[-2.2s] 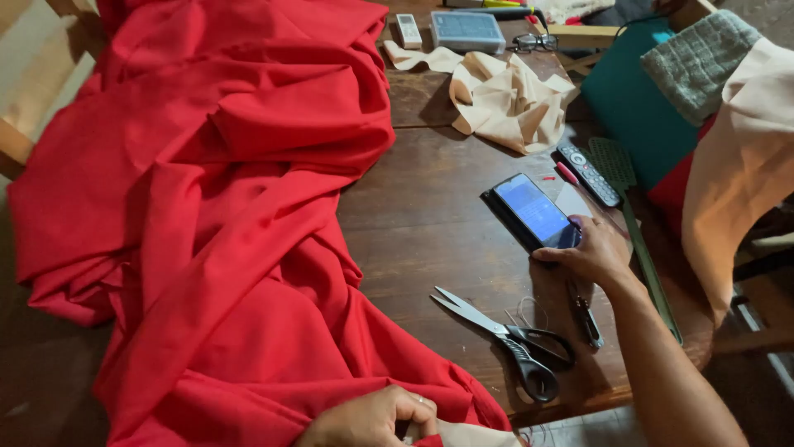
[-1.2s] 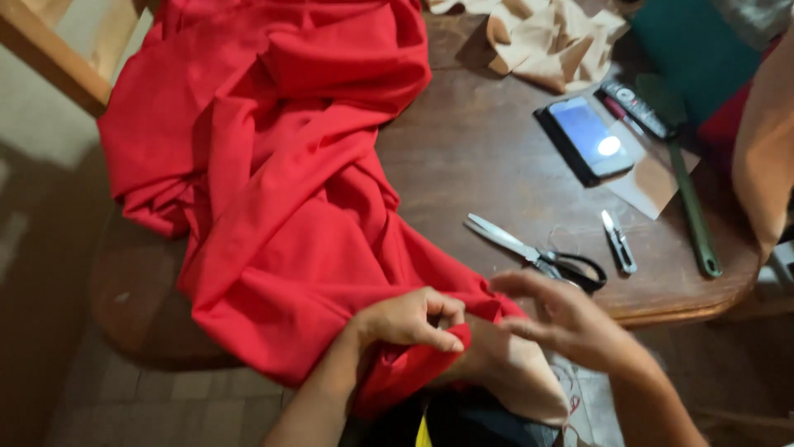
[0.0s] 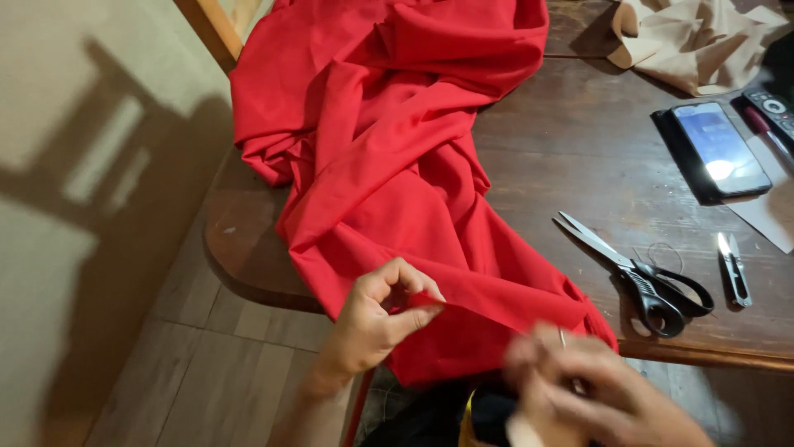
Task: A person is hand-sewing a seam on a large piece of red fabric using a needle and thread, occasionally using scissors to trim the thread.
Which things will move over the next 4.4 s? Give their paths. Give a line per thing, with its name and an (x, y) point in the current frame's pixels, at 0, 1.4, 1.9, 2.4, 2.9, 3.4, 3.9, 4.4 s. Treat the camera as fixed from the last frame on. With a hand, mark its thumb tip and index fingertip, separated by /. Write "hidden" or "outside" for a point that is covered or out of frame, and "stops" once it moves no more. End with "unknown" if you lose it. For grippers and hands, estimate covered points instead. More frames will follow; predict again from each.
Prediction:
long beige fabric piece: (540, 420) (603, 401) (657, 418) (487, 380) (501, 365) stops
left hand: (441, 308)/(429, 301) (485, 286)/(484, 276) (491, 292)/(492, 284) (485, 289)/(487, 290) (480, 282)/(497, 293) stops
right hand: (570, 396)/(542, 364) (605, 348)/(608, 356) (679, 391)/(673, 380) (485, 311)/(491, 311) (496, 299)/(506, 311) (494, 298)/(505, 303) stops

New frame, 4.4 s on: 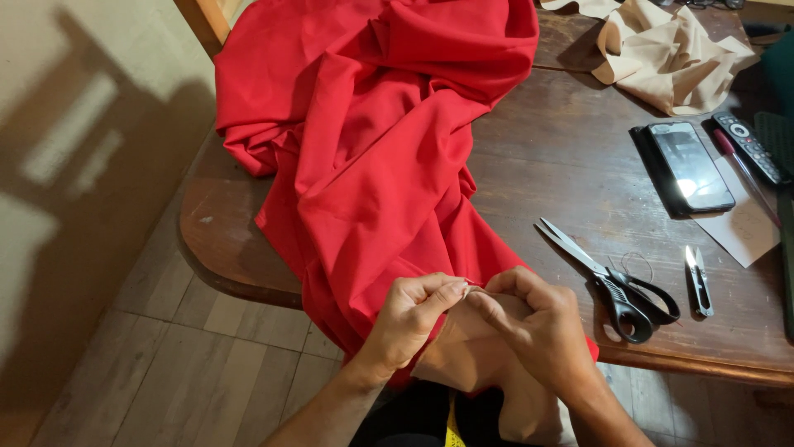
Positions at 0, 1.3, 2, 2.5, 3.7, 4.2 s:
large red fabric: (381, 143) (381, 139) (382, 140) (383, 132) (403, 124) (406, 124)
long beige fabric piece: (478, 363) (479, 362) (480, 357) (477, 359) (504, 376) (500, 379)
left hand: (464, 285)/(480, 297) (464, 286)/(479, 297) (467, 288)/(480, 297) (469, 293)/(481, 294) (506, 329)/(508, 326) (515, 336)/(516, 334)
right hand: (473, 300)/(485, 302) (475, 304)/(484, 296) (476, 298)/(491, 304) (476, 298)/(492, 302) (514, 338)/(512, 335) (508, 347)/(513, 345)

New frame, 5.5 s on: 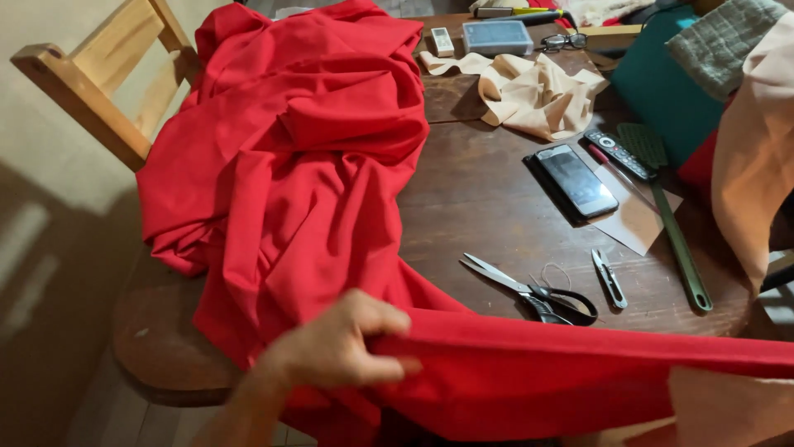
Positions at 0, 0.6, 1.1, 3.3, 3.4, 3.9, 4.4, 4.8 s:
large red fabric: (310, 211) (342, 219) (311, 213) (306, 239) stops
long beige fabric piece: hidden (674, 356) (472, 375) hidden outside (379, 442) (365, 443) (365, 443)
small thread snips: (609, 279) (609, 279) (609, 279) (609, 279) (596, 272) (614, 278) (505, 375) (560, 332)
left hand: (416, 366)/(375, 353) (117, 68)/(116, 71) (158, 140)/(150, 135) unknown

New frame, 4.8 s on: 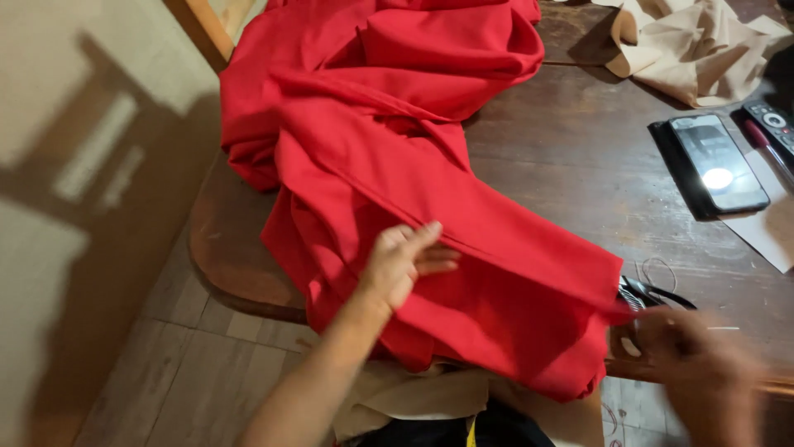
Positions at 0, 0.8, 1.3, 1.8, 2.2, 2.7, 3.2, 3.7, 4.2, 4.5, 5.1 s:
small thread snips: (670, 338) (524, 291) (522, 289) (522, 289) (522, 291) (522, 290) (522, 289) (523, 289) (521, 287) (518, 288) (536, 287)
left hand: (441, 230)/(446, 240) (496, 269)/(508, 285) (497, 270)/(502, 290) (501, 271)/(502, 287) (499, 272)/(495, 288) (499, 272)/(494, 289) (498, 271)/(498, 286) (498, 271)/(500, 285) (498, 271)/(499, 285) (496, 272)/(495, 284) (497, 270)/(502, 280)
right hand: (643, 335)/(643, 322) (513, 302)/(506, 321) (510, 298)/(509, 321) (511, 297)/(507, 319) (510, 300)/(505, 316) (509, 298)/(509, 321) (508, 296)/(513, 322) (508, 297)/(513, 321) (508, 298)/(505, 313) (506, 301)/(507, 309) (519, 294)/(511, 306)

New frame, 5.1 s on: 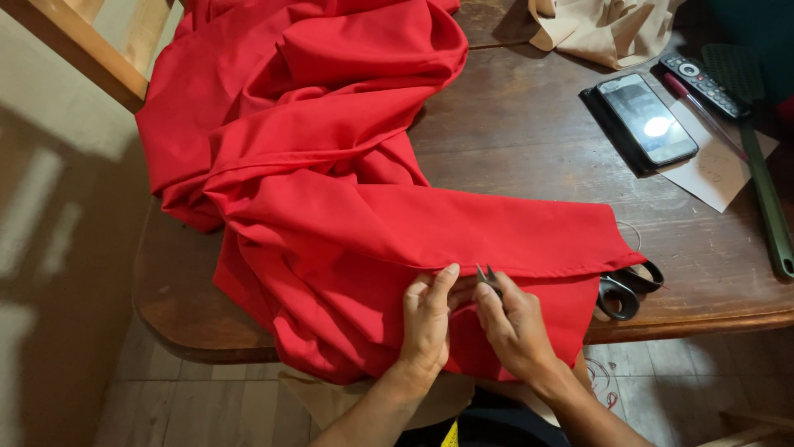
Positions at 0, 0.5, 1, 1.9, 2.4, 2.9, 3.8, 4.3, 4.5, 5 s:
left hand: (455, 267)/(462, 276) (480, 270)/(485, 278) (477, 269)/(488, 277) (474, 268)/(487, 278) (474, 268)/(488, 277) (474, 268)/(487, 279) (474, 268)/(487, 278) (475, 267)/(481, 280) (474, 268)/(481, 281) (473, 268)/(474, 281)
right hand: (481, 287)/(476, 300) (496, 296)/(502, 320) (490, 293)/(497, 313) (487, 291)/(494, 311) (488, 290)/(492, 311) (487, 293)/(486, 304) (486, 293)/(489, 308) (486, 298)/(485, 300) stops

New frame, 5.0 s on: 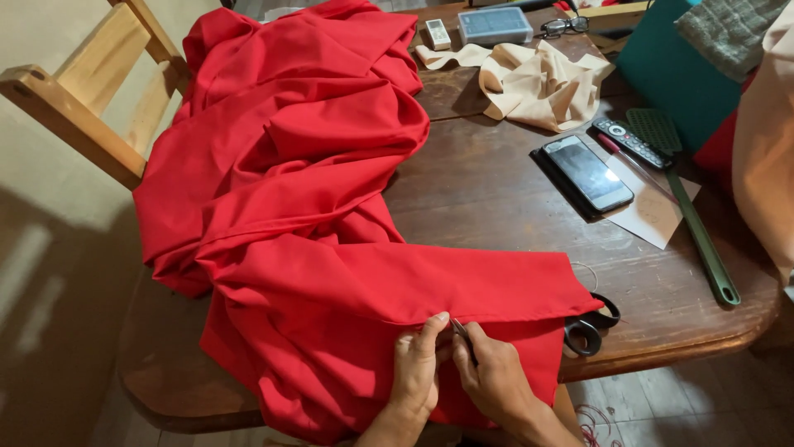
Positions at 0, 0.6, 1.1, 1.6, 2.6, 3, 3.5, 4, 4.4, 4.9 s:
small thread snips: (463, 333) (459, 330) (459, 334) (459, 339) (517, 327) (525, 309) (549, 303) (480, 308) (466, 320) (463, 319)
left hand: (444, 316)/(446, 328) (445, 316)/(442, 332) (447, 316)/(441, 333) (445, 316)/(434, 343) (435, 312)/(440, 312) (447, 319)/(452, 319) (444, 308)/(446, 305) stops
right hand: (457, 344)/(462, 345) (462, 331)/(462, 357) (460, 326)/(465, 351) (459, 335)/(463, 355) (499, 321)/(499, 310) (509, 310)/(514, 302) (530, 292)/(528, 284) (477, 304)/(472, 315) (459, 320)/(462, 327) (454, 319)/(458, 326)

